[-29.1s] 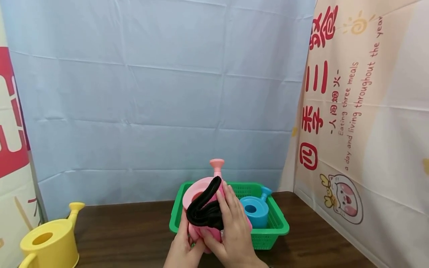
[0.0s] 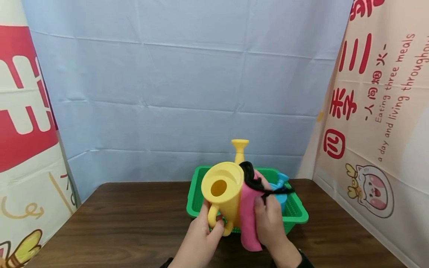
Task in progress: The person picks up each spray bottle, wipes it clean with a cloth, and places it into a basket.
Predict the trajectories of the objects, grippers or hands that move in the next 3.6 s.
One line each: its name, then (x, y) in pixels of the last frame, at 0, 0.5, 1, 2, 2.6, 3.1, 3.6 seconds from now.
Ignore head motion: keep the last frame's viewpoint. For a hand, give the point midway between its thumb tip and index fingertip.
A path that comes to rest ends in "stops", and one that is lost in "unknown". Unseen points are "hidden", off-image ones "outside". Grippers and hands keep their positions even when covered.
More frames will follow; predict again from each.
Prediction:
pink cloth with black trim: (252, 205) (236, 201) (258, 206) hidden (234, 199) (243, 203) (242, 205)
yellow watering can: (225, 192) (217, 186) (231, 198) (234, 199) (209, 177) (220, 186) (220, 186)
left hand: (229, 206) (223, 206) (231, 211) (234, 212) (216, 194) (228, 203) (228, 206)
right hand: (258, 182) (236, 206) (265, 186) unknown

